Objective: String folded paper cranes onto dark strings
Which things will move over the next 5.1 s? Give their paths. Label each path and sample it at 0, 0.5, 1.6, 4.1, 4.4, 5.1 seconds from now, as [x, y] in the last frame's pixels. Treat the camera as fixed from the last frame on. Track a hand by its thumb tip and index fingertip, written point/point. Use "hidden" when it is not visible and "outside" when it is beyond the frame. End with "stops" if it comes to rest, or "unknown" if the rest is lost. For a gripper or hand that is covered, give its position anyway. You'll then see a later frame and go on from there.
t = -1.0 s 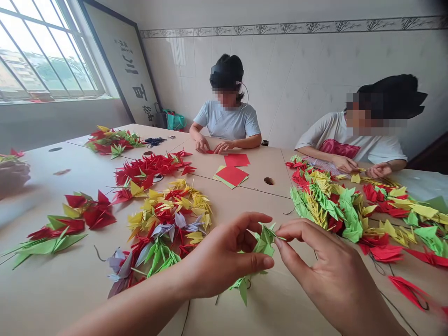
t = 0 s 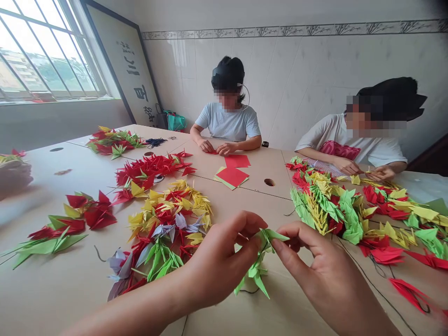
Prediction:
string of green paper cranes: [259, 261] [260, 271] [261, 271] hidden hidden [255, 254]
left hand: [264, 239]/[266, 238] [288, 258]/[267, 242] [286, 258]/[264, 234] [188, 181]/[229, 187] [177, 178]/[230, 164] [259, 219]/[253, 242]
right hand: [274, 238]/[272, 245] [268, 247]/[275, 268] [269, 248]/[283, 270] unknown

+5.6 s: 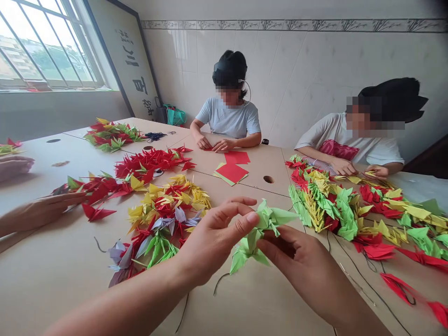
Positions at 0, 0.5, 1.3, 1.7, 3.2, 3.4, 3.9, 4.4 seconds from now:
string of green paper cranes: [258, 233] [260, 238] [257, 233] [255, 240] [259, 238] [259, 239] [260, 240] [258, 244]
left hand: [258, 211]/[259, 225] [266, 229]/[260, 229] [271, 242]/[262, 232] [279, 255]/[263, 234] [265, 244]/[260, 225] [263, 247]/[262, 230] [269, 241]/[263, 235] [243, 233]/[257, 235]
right hand: [254, 240]/[255, 250] [274, 223]/[265, 235] [261, 232]/[265, 217] [268, 237]/[261, 219] [268, 227]/[272, 206] [268, 227]/[274, 208] [268, 228]/[265, 208] [271, 237]/[257, 219]

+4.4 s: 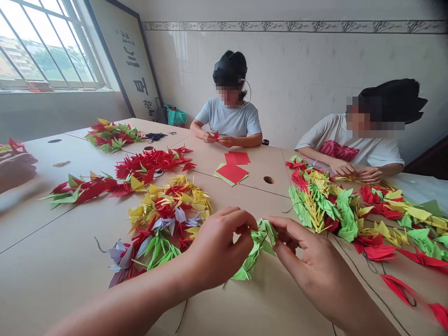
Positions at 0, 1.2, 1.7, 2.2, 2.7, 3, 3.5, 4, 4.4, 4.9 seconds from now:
string of green paper cranes: [258, 245] [261, 259] [263, 262] [251, 246] [253, 250] [252, 250] [252, 253] [254, 254] stops
left hand: [243, 234]/[257, 236] [277, 262]/[258, 260] [269, 253]/[255, 262] [259, 230]/[248, 243] [257, 232]/[247, 245] [258, 233]/[247, 246] [262, 235]/[250, 247] [264, 235]/[253, 248] [268, 235]/[254, 250] [270, 233]/[254, 247]
right hand: [271, 238]/[257, 220] [267, 249]/[278, 263] [270, 244]/[283, 264] [320, 216]/[336, 243] [337, 206]/[348, 256] [328, 199]/[306, 194] [309, 212]/[313, 180] [297, 221]/[319, 179] [307, 213]/[326, 178] [287, 233]/[281, 242]

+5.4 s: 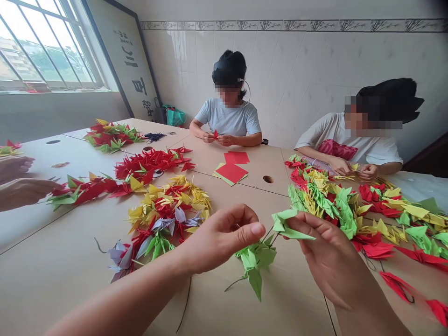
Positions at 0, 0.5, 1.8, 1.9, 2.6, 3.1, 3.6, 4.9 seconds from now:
string of green paper cranes: [263, 250] [264, 251] [259, 252] [261, 250] [258, 249] [254, 252] stops
left hand: [268, 227]/[258, 239] [270, 245]/[263, 246] [260, 240]/[263, 233] [264, 236]/[262, 230] [269, 236]/[257, 224] [176, 176]/[232, 157] [244, 208]/[226, 160] [230, 196]/[243, 182]
right hand: [284, 217]/[281, 231] [281, 214]/[276, 227] [274, 241]/[265, 235] [269, 241]/[265, 241] [266, 232]/[273, 250] [264, 232]/[275, 254] [263, 237]/[274, 259] [261, 241]/[273, 261]

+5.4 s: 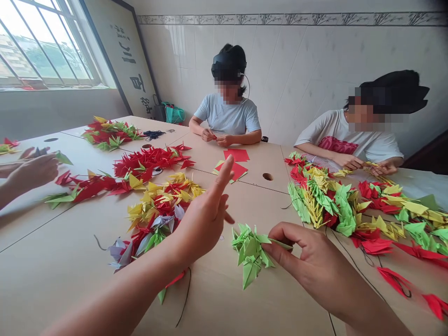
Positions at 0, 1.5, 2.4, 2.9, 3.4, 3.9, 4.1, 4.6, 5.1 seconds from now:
string of green paper cranes: [253, 251] [252, 251] [256, 247] [256, 248] [251, 242] [250, 237] stops
left hand: [231, 197]/[236, 166] [221, 191]/[235, 178] [266, 253]/[255, 236] [261, 234]/[253, 240] [259, 216]/[249, 224] [254, 212]/[246, 222] [255, 210]/[246, 219] [253, 209]/[246, 218] [249, 206]/[244, 216]
right hand: [261, 239]/[272, 258] [261, 239]/[269, 258] [266, 228]/[271, 245] [271, 222]/[268, 219] [271, 278]/[256, 261] [267, 246]/[251, 240] [266, 243]/[246, 239] [262, 238]/[245, 237] [255, 239]/[240, 239]

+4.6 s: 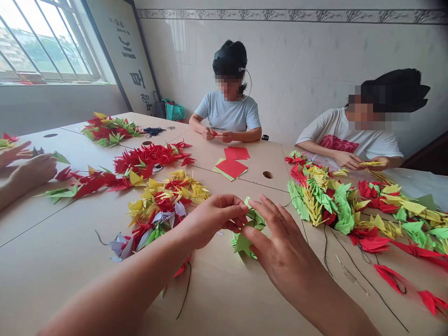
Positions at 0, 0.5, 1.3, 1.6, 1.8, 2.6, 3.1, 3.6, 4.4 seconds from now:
string of green paper cranes: [248, 231] [247, 230] [246, 229] [246, 227] [246, 227] [248, 226] [254, 232] [258, 238] [263, 244]
left hand: [253, 205]/[246, 214] [249, 203]/[243, 213] [248, 201]/[242, 210] [246, 200]/[240, 206] [244, 198]/[241, 203] [246, 199]/[242, 205] [251, 207]/[245, 215] [266, 232]/[252, 234] [265, 241]/[254, 246]
right hand: [261, 234]/[244, 233] [254, 235]/[240, 235] [262, 240]/[242, 236] [257, 232]/[242, 226] [257, 230]/[246, 219] [261, 228]/[255, 193] [273, 227]/[266, 222] [269, 225]/[260, 221] [264, 236]/[269, 250]

